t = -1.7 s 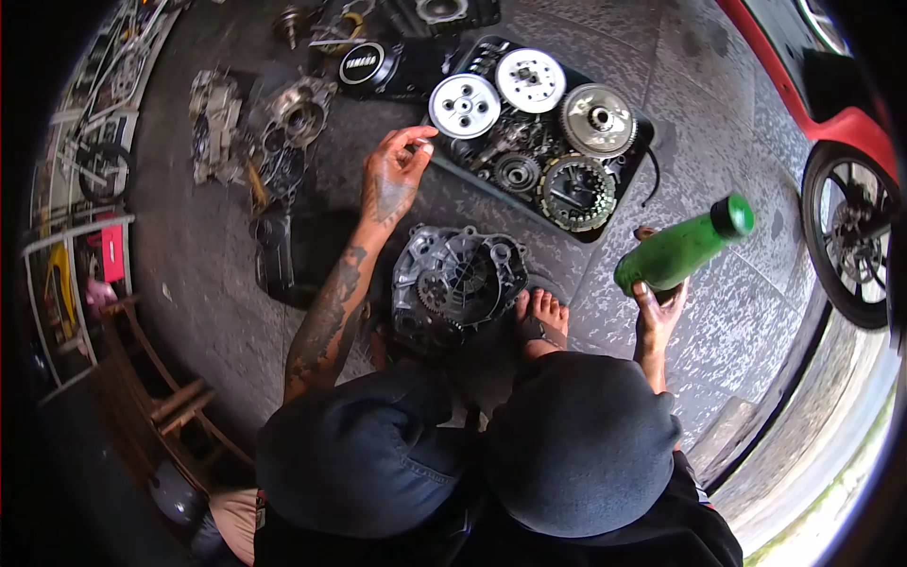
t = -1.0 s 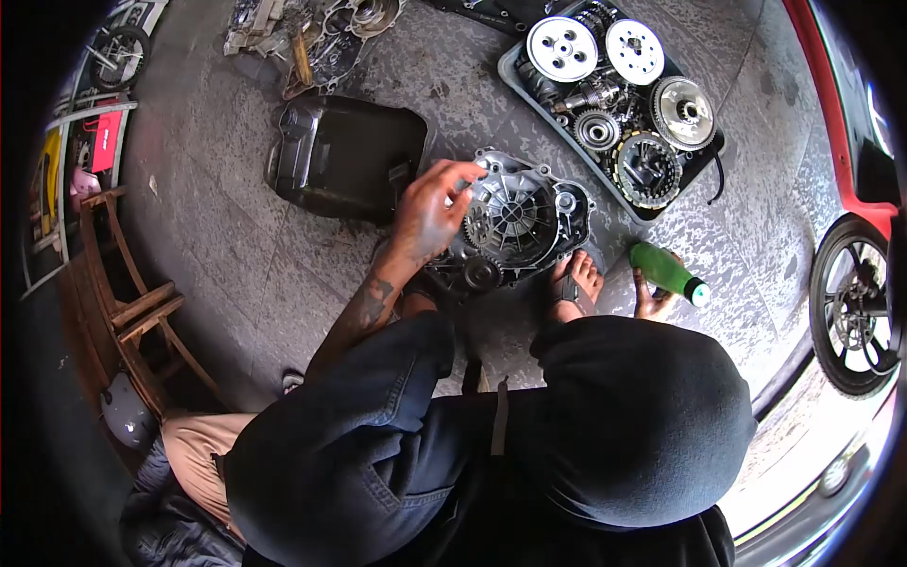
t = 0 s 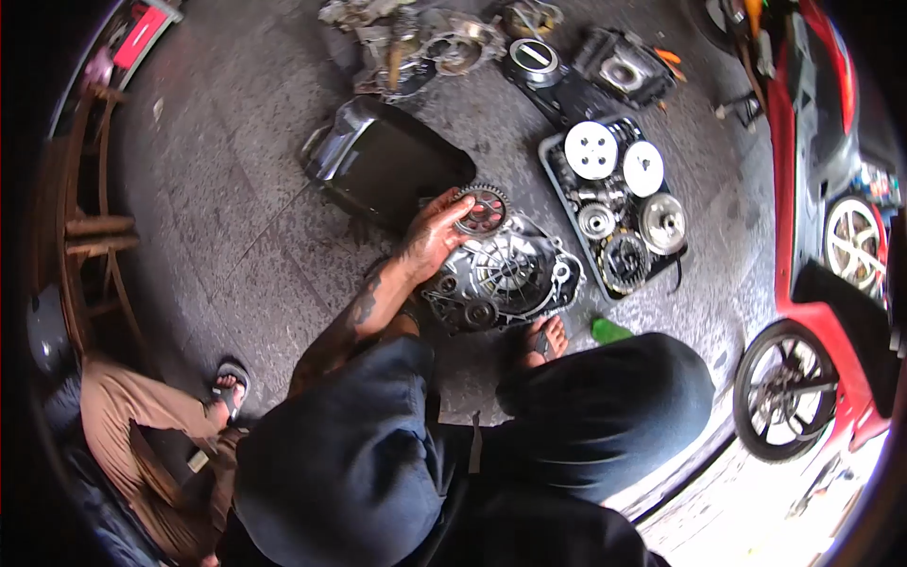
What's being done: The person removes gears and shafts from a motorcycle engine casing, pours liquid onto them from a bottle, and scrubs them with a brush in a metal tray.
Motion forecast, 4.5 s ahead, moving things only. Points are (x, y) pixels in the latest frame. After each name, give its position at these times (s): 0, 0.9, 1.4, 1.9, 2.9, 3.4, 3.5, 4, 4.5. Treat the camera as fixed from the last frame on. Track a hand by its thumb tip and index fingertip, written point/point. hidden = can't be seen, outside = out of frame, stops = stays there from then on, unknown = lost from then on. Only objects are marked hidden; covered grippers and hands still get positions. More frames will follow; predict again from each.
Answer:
green plastic bottle: (611, 333) (409, 294) stops
large steel gear with holes: (482, 210) (342, 181) (365, 175) (378, 172) (382, 176) (375, 178) (378, 175) (373, 174) (365, 171)
wooden-handled paintbrush: (426, 217) (415, 217) (395, 158) (395, 142) (385, 160) (403, 156) (388, 156) (401, 151) (429, 149)
left hand: (466, 198)/(488, 197) (305, 177)/(332, 153) (336, 165)/(358, 148) (346, 158)/(371, 143) (356, 168)/(377, 153) (347, 167)/(369, 153) (350, 167)/(372, 152) (342, 168)/(365, 150) (333, 164)/(355, 148)
right hand: (541, 316)/(555, 315) (420, 221)/(401, 212) (372, 156)/(377, 153) (374, 145)/(380, 142) (366, 156)/(371, 152) (378, 151)/(386, 146) (371, 152)/(376, 148) (383, 149)/(387, 146) (407, 145)/(415, 144)

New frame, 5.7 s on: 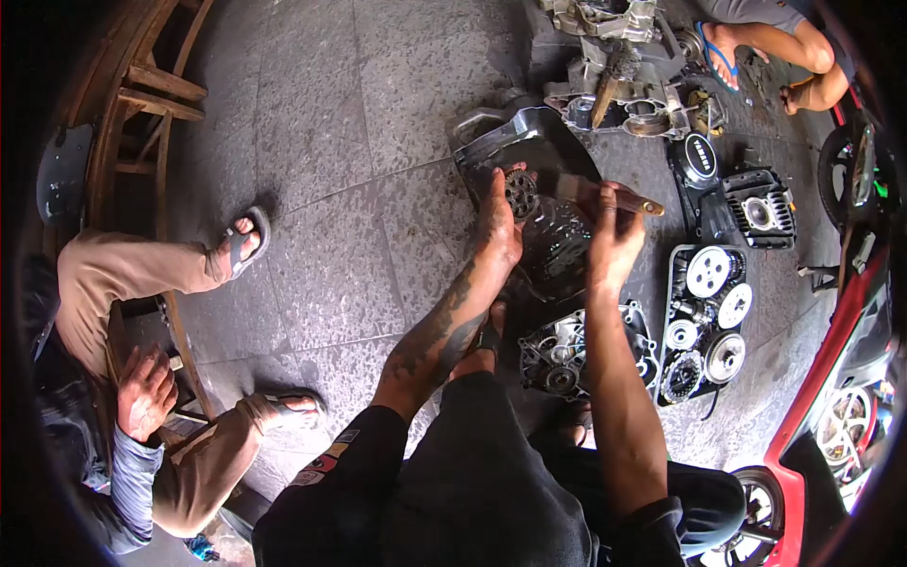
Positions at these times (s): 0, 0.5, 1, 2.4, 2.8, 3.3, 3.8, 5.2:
wooden-handled paintbrush: (604, 196) (594, 206) (602, 214) (587, 197) (590, 201) (584, 197) (601, 199) (629, 231)
left hand: (499, 170)/(526, 165) (494, 166)/(526, 160) (505, 162)/(528, 161) (484, 164)/(529, 162) (486, 161)/(530, 159) (488, 165)/(531, 161) (480, 167)/(526, 159) (508, 171)/(540, 176)
right hand: (604, 189)/(602, 187) (596, 199)/(597, 198) (608, 210)/(607, 207) (586, 191)/(586, 190) (596, 194)/(597, 191) (597, 190)/(593, 188) (604, 191)/(599, 192) (652, 239)/(661, 224)

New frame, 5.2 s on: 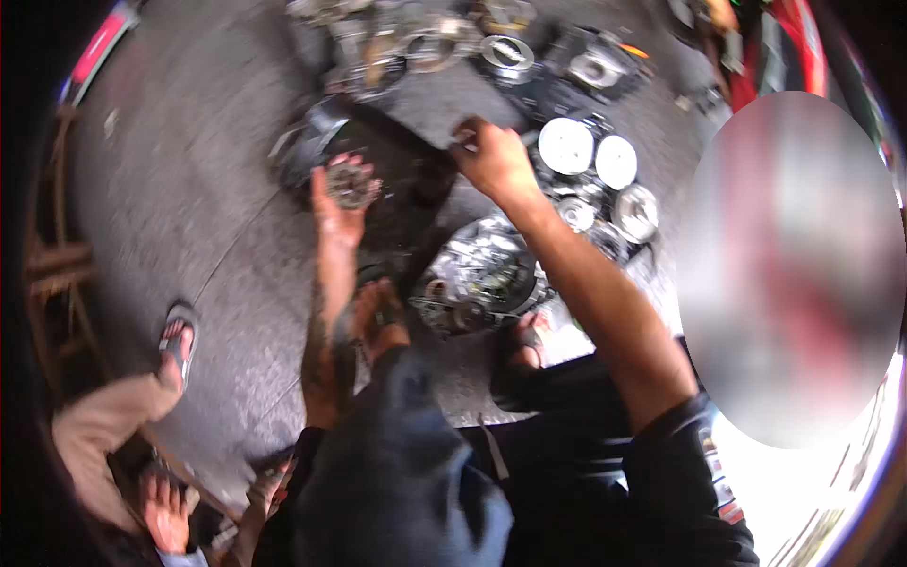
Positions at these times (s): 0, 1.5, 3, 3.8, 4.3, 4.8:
green plastic bottle: hidden (599, 328) (450, 172) (446, 194) (456, 183) (453, 178)
large steel gear with holes: (347, 184) (372, 180) (378, 174) (385, 170) (384, 181) (384, 178)
wooden-handled paintbrush: (456, 153) (453, 173) stops
left hand: (316, 168)/(346, 156) (343, 147)/(379, 154) (360, 148)/(386, 145) (354, 150)/(391, 141) (374, 154)/(383, 153) (369, 152)/(379, 157)
right hand: (459, 145)/(464, 128) (587, 337)/(614, 319) (513, 188)/(517, 153) (504, 207)/(504, 177) (514, 198)/(519, 166) (508, 194)/(522, 162)

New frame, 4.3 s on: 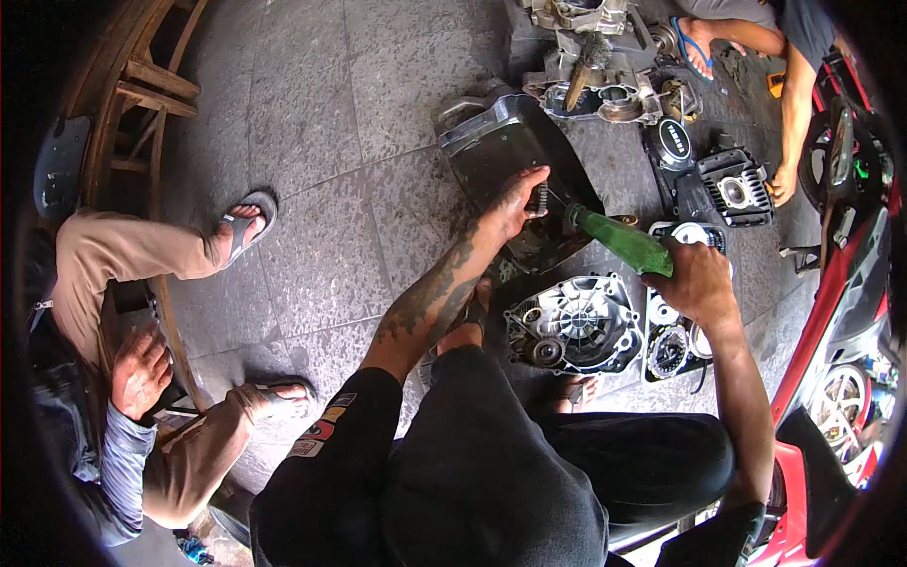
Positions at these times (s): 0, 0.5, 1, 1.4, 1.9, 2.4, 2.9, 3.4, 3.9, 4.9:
left hand: (546, 169)/(548, 172) (544, 166)/(544, 173) (544, 160)/(550, 170) (544, 163)/(550, 174) (534, 162)/(551, 174) (527, 162)/(551, 173) (530, 169)/(547, 166) (542, 173)/(549, 174) stops

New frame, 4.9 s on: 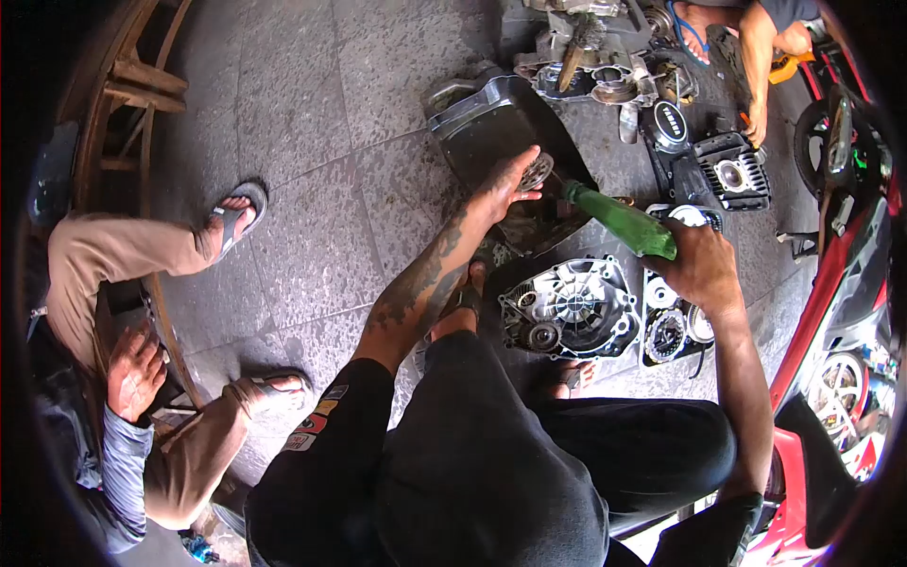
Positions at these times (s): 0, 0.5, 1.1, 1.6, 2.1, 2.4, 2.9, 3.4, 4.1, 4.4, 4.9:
green plastic bottle: (624, 221) (700, 249) (747, 410) (724, 470) (721, 463) (716, 461) (716, 458) (699, 421) (703, 386) (711, 388) (707, 373)
large steel gear with holes: (534, 173) (534, 153) (524, 135) (574, 160) (695, 294) (681, 296) (685, 289) stops
small steel gear: (543, 336) (543, 336) (543, 336) (543, 336) (543, 336) (543, 336) (543, 336) (543, 336) (547, 337) (571, 329) (544, 253)
left hand: (532, 147)/(546, 162) (564, 178)/(551, 121) (568, 181)/(567, 114) (605, 207)/(636, 153) (692, 316)/(745, 312) (680, 317)/(726, 303) (693, 306)/(735, 305) (655, 314)/(678, 297) (543, 348)/(567, 332) (579, 322)/(585, 317) (550, 212)/(584, 243)
right hand: (653, 259)/(670, 233) (673, 302)/(697, 272) (709, 419)/(715, 409) (700, 464)/(701, 450) (697, 464)/(695, 448) (690, 462)/(686, 448) (689, 456)/(686, 440) (633, 386)/(645, 382) (661, 384)/(681, 379) (670, 384)/(688, 378) (661, 375)/(681, 366)

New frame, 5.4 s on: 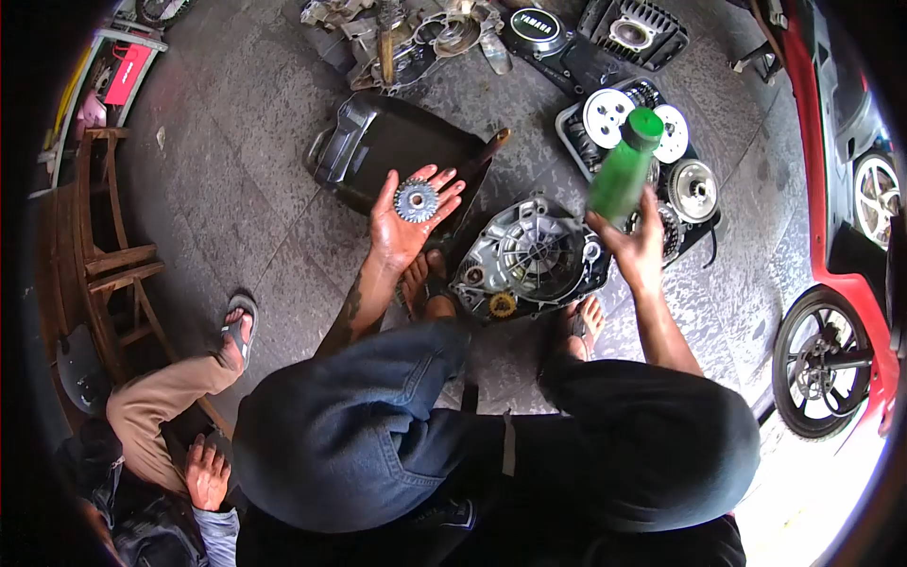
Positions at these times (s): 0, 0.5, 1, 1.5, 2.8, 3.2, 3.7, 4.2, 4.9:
green plastic bottle: (624, 170) (533, 138) stops
wooden-handled paintbrush: (483, 156) (483, 156) (483, 156) (473, 166) (433, 145) (441, 152) (421, 177) (457, 151) (425, 160)
small steel gear: (415, 201) (388, 174) (370, 186) (362, 168) (368, 170) (362, 173) (355, 171) stops
left hand: (391, 172)/(436, 167) (377, 160)/(404, 144) (389, 169)/(401, 155) (352, 156)/(383, 139) (349, 167)/(383, 145) (342, 178)/(377, 147) (333, 177)/(372, 143) (332, 174)/(364, 144) (342, 170)/(367, 148)
right hand: (590, 218)/(628, 178) (515, 163)/(538, 124) (554, 183)/(574, 150) (479, 167)/(466, 146) (388, 154)/(384, 145) (398, 166)/(393, 157) (375, 183)/(367, 176) (420, 165)/(417, 154) (380, 172)/(371, 164)

